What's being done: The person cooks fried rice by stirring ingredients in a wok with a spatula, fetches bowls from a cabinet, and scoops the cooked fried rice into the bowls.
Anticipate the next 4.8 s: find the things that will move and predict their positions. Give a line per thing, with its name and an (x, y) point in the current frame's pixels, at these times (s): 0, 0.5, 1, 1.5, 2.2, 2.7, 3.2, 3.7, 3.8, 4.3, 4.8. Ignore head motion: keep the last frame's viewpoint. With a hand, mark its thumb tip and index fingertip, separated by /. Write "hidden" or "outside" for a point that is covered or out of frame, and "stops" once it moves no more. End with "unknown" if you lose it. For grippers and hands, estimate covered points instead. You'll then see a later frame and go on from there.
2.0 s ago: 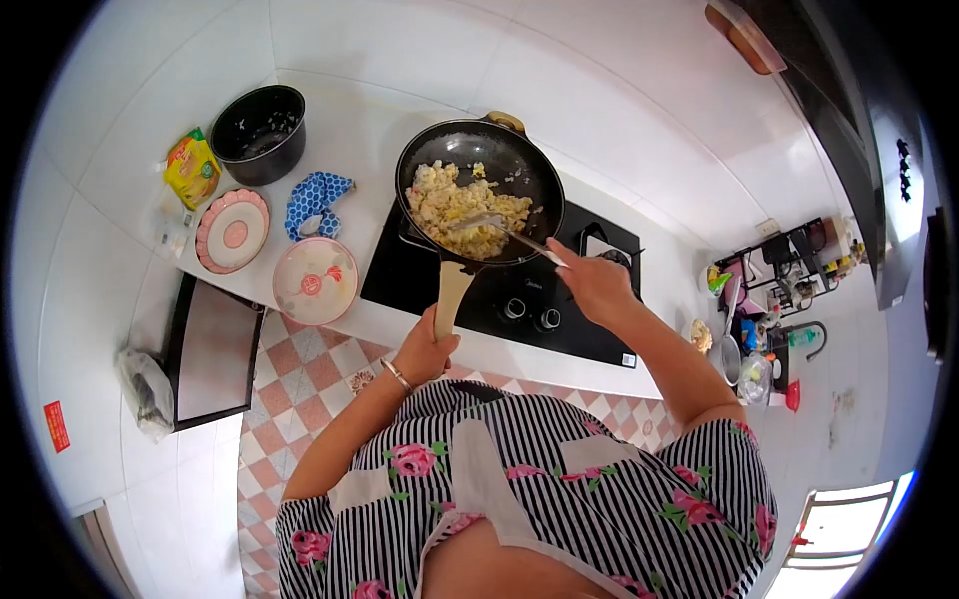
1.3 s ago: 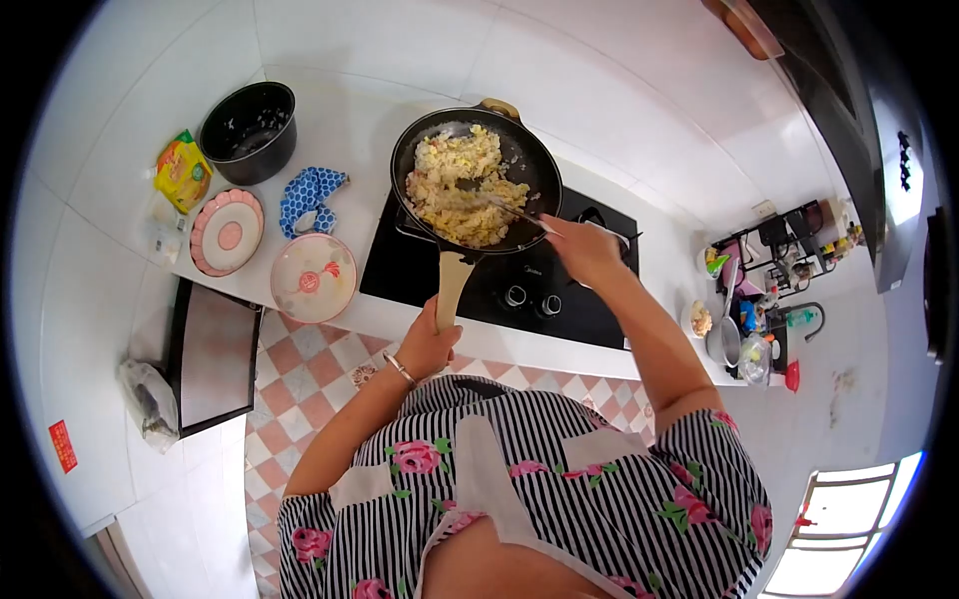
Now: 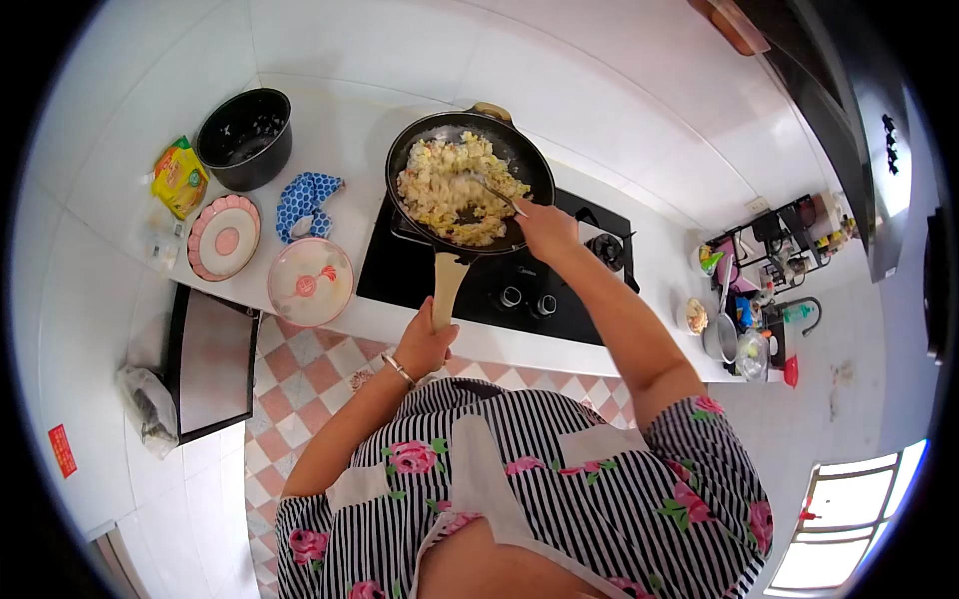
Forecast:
metal spatula: (496, 192) (517, 169) (500, 221) (523, 220) (518, 185) (526, 171) (505, 203) (483, 212) (502, 227) (517, 206) (549, 174)
right hand: (524, 221)/(519, 205) (538, 190)/(537, 170) (535, 249)/(532, 235) (558, 242)/(556, 228) (554, 200)/(556, 195) (551, 176)/(554, 192) (550, 217)/(558, 212) (539, 236)/(522, 214) (563, 252)/(550, 227) (556, 225)/(553, 215) (577, 182)/(587, 188)

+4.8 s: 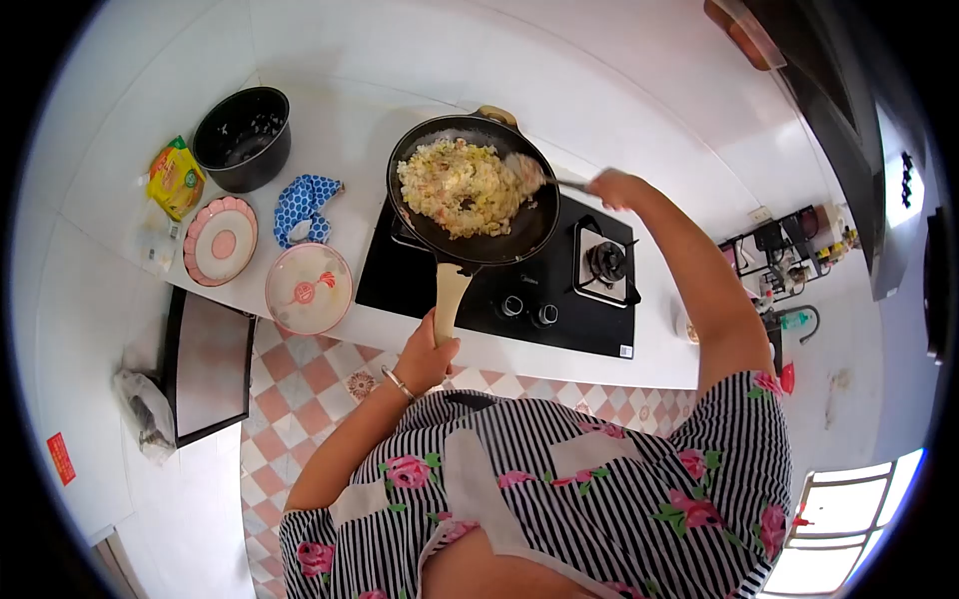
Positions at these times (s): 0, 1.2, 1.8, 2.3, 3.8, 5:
metal spatula: (554, 181) (523, 199) (517, 232) (525, 238) (520, 216) (529, 237)
right hand: (583, 190)/(593, 197) (549, 225)/(548, 203) (552, 260)/(549, 240) (569, 267)/(560, 245) (558, 241)/(550, 221) (585, 298)/(588, 301)

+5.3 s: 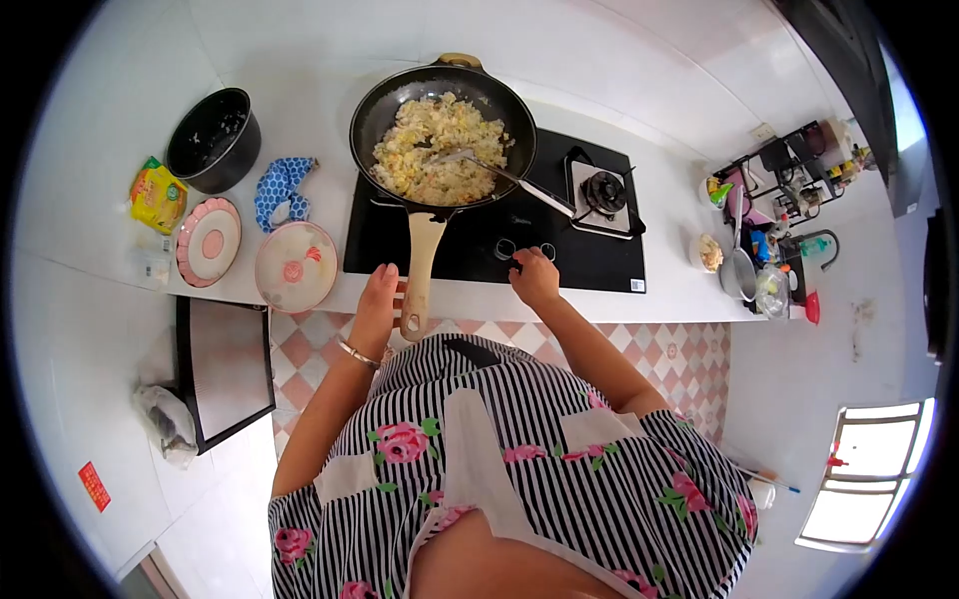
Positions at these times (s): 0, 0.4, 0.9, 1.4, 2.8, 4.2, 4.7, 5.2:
metal spatula: (505, 174) (505, 174) (505, 174) (505, 174) (490, 133) (461, 178) (483, 126) (507, 189)
left hand: (391, 266)/(393, 269) (369, 287)/(364, 286) (375, 287)/(371, 284) (381, 297)/(371, 286) (437, 285)/(417, 265) stops
right hand: (516, 271)/(518, 260) (515, 270)/(516, 264) (555, 424)/(563, 407) outside (505, 151)/(495, 130) (509, 205)/(498, 183) (498, 142)/(496, 129) (561, 203)/(550, 182)

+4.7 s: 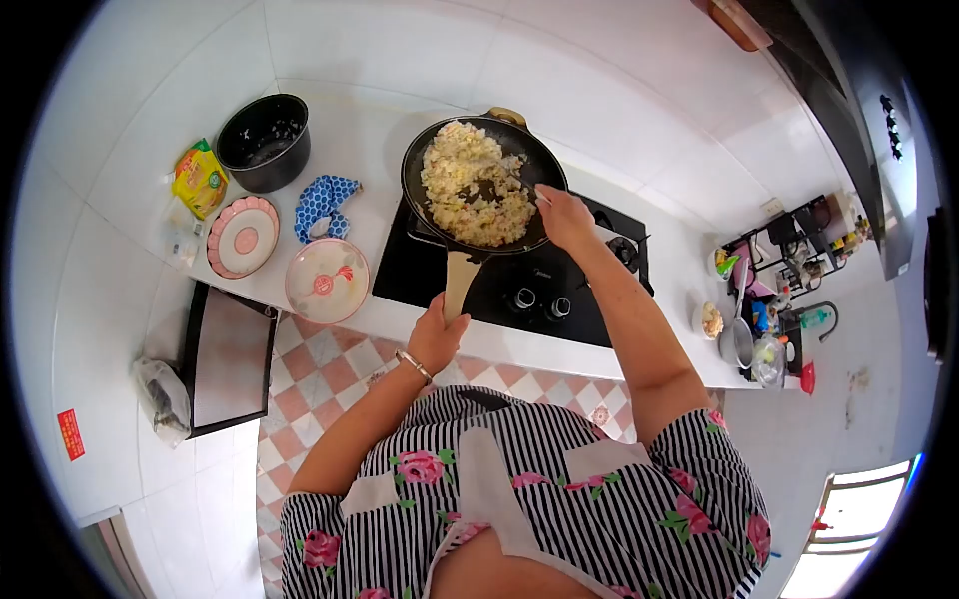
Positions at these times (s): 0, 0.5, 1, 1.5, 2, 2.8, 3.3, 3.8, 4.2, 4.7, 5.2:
metal spatula: (527, 183) (545, 241) (493, 205) (526, 223) (496, 207) (501, 213) (481, 175) (547, 202) (544, 156) (504, 171) (548, 241)
right hand: (538, 199)/(537, 187) (589, 259)/(581, 240) (516, 218)/(508, 204) (568, 240)/(560, 223) (535, 231)/(521, 211) (544, 213)/(553, 231) (526, 184)/(527, 181) (585, 220)/(587, 215) (586, 171)/(592, 169) (539, 185)/(533, 181) (586, 261)/(578, 238)

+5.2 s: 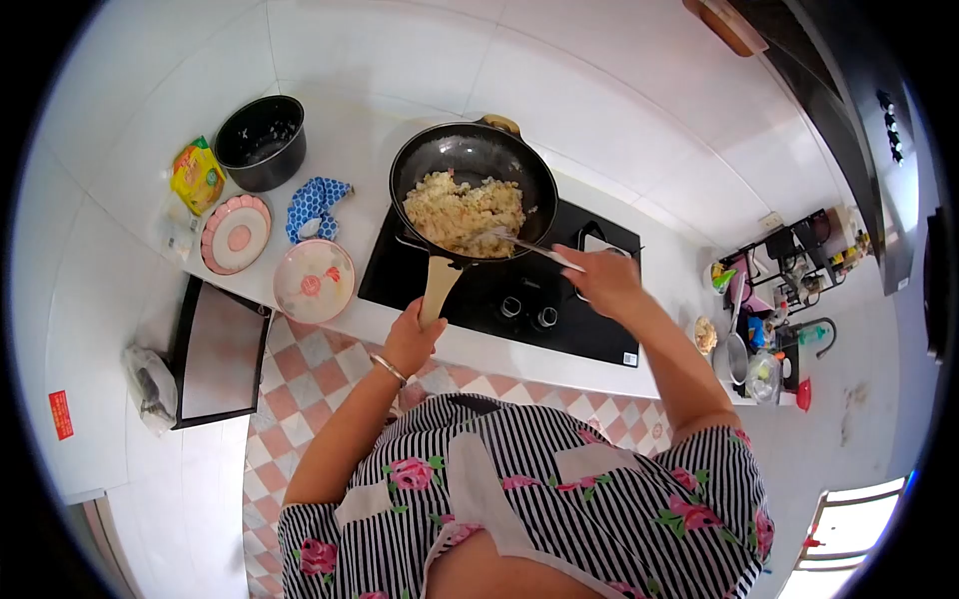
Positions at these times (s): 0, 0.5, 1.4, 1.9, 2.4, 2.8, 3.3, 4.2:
metal spatula: (533, 249) (502, 220) (501, 239) (498, 255) stops
left hand: (443, 320)/(430, 302) (443, 323)/(432, 307) (459, 322)/(441, 306) (369, 365)/(365, 353) (237, 412)/(243, 407) (250, 422)/(254, 420) (251, 437)/(257, 437) (248, 439)/(252, 441)
right hand: (569, 270)/(562, 247) (542, 222)/(550, 241) (525, 280)/(526, 253) (586, 318)/(566, 334) (354, 380)/(362, 382) (281, 356)/(287, 350) (289, 301)/(293, 289) (309, 288)/(313, 276)

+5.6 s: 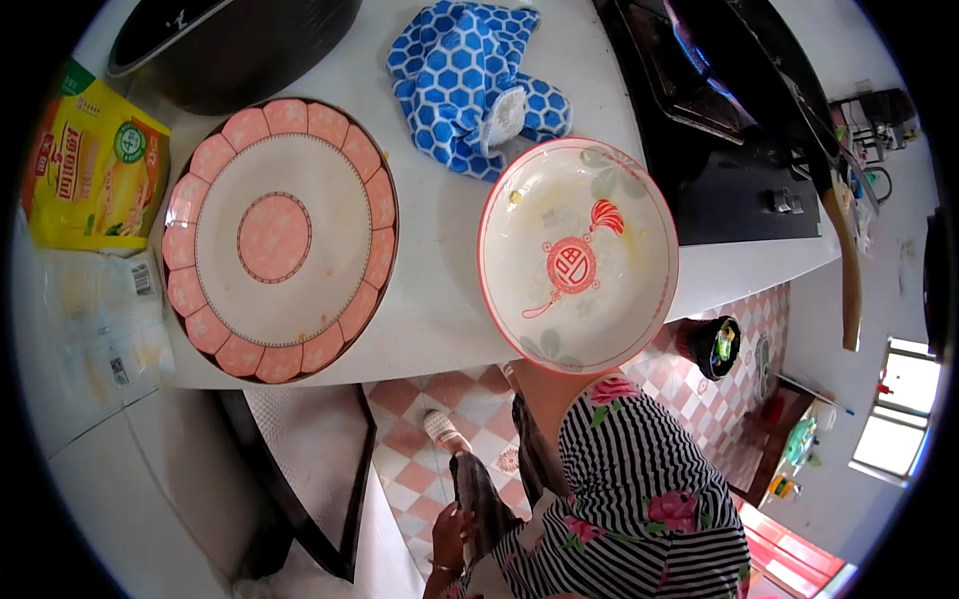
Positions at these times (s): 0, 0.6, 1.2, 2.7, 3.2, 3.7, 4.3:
left hand: (458, 514)/(456, 505) (451, 513)/(449, 504) (449, 513)/(449, 505) (623, 576)/(615, 549) (753, 439)/(733, 409) (721, 435)/(688, 409) (654, 438)/(623, 417)
right hand: (460, 224)/(460, 201) (456, 219)/(455, 197) (457, 214)/(457, 193) (600, 588)/(585, 595) (804, 314)/(794, 306) (792, 218)/(791, 194) (794, 193)/(799, 196)

